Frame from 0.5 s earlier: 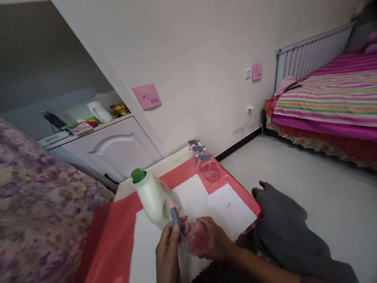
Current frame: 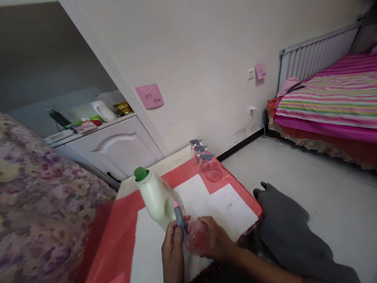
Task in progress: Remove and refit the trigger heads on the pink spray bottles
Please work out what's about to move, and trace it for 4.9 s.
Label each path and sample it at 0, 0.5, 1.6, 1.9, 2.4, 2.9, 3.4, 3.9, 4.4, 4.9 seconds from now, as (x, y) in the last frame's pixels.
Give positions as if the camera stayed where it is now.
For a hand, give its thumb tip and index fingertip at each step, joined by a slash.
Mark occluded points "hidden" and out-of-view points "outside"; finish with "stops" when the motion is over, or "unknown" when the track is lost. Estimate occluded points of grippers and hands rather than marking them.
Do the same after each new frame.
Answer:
translucent pink bottle body: (198, 237) (199, 236) (196, 230) (199, 234) (199, 237) (200, 238) (200, 236) (200, 237) (197, 248) (198, 244)
left hand: (180, 224)/(184, 217) (181, 226)/(184, 219) (187, 232)/(184, 223) (186, 231)/(184, 225) (189, 232)/(187, 226) (188, 232)/(188, 225) (190, 230)/(187, 226) (190, 230)/(189, 222) (189, 233)/(188, 224) (190, 239)/(187, 225)
right hand: (199, 258)/(199, 221) (198, 254)/(197, 218) (188, 234)/(186, 224) (194, 246)/(191, 221) (196, 251)/(192, 223) (199, 257)/(195, 222) (199, 256)/(194, 221) (198, 257)/(194, 221) (190, 236)/(185, 225) (192, 235)/(186, 228)

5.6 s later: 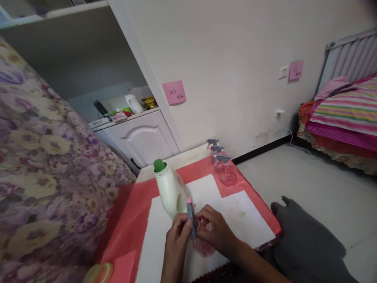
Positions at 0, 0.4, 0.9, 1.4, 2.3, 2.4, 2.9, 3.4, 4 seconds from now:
left hand: (192, 220)/(195, 222) (193, 219)/(194, 223) (193, 220)/(195, 224) (194, 220)/(195, 225) (194, 220)/(195, 225) (194, 220)/(195, 225) (194, 220)/(195, 225) (195, 220)/(195, 225) (201, 240)/(196, 221)
right hand: (197, 233)/(195, 225) (197, 233)/(196, 226) (196, 232)/(196, 225) (195, 233)/(197, 222) (194, 235)/(194, 220) (195, 234)/(192, 223) (197, 231)/(195, 224) (196, 232)/(193, 224) (207, 256)/(203, 219)

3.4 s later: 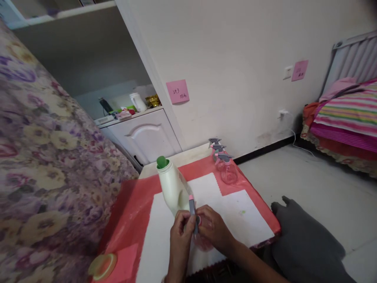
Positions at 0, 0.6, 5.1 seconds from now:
translucent pink bottle body: (204, 238) (206, 232) (137, 190)
grey and pink trigger head: (193, 214) (194, 214) (124, 180)
left hand: (195, 215)/(195, 220) (201, 235)/(196, 216) (158, 212)/(152, 205)
right hand: (196, 227)/(194, 219) (206, 251)/(203, 215) (206, 229)/(204, 222)

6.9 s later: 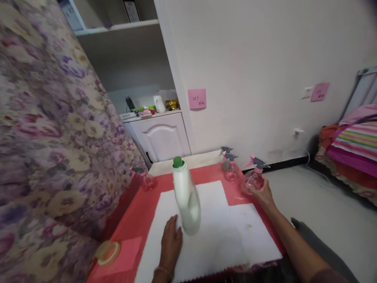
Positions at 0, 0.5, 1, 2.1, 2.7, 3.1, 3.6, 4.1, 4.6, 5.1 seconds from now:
pink spray bottle with grey trigger: (253, 179) (219, 227) (214, 239) (212, 238) (202, 239) (212, 235) (214, 236) (217, 237) stops
left hand: (178, 229)/(177, 216) (178, 230)/(177, 218) (179, 230)/(179, 219) (218, 251)/(211, 224) (209, 248)/(202, 228) (218, 251)/(210, 222) (219, 254)/(210, 221) (223, 254)/(215, 223) (223, 256)/(217, 220) (218, 239)/(218, 220)
right hand: (247, 186)/(257, 177) (219, 244)/(224, 215) (232, 260)/(226, 231) (239, 262)/(228, 248) (234, 274)/(219, 257) (240, 260)/(232, 241) (218, 259)/(218, 223) (222, 253)/(223, 227) (215, 259)/(216, 220) (216, 253)/(217, 221)

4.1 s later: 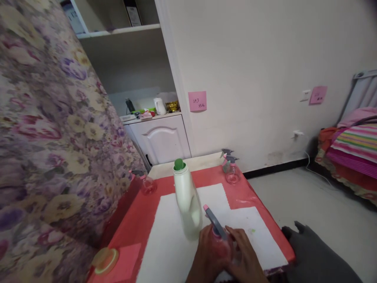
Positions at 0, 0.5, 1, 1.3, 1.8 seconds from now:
left hand: (227, 260)/(217, 227) (228, 261)/(220, 223) (222, 243)/(221, 223) (221, 221)/(225, 225) (220, 217)/(220, 228)
right hand: (226, 258)/(226, 231) (219, 265)/(219, 224) (220, 258)/(220, 225) (220, 257)/(220, 222) (221, 245)/(219, 224)

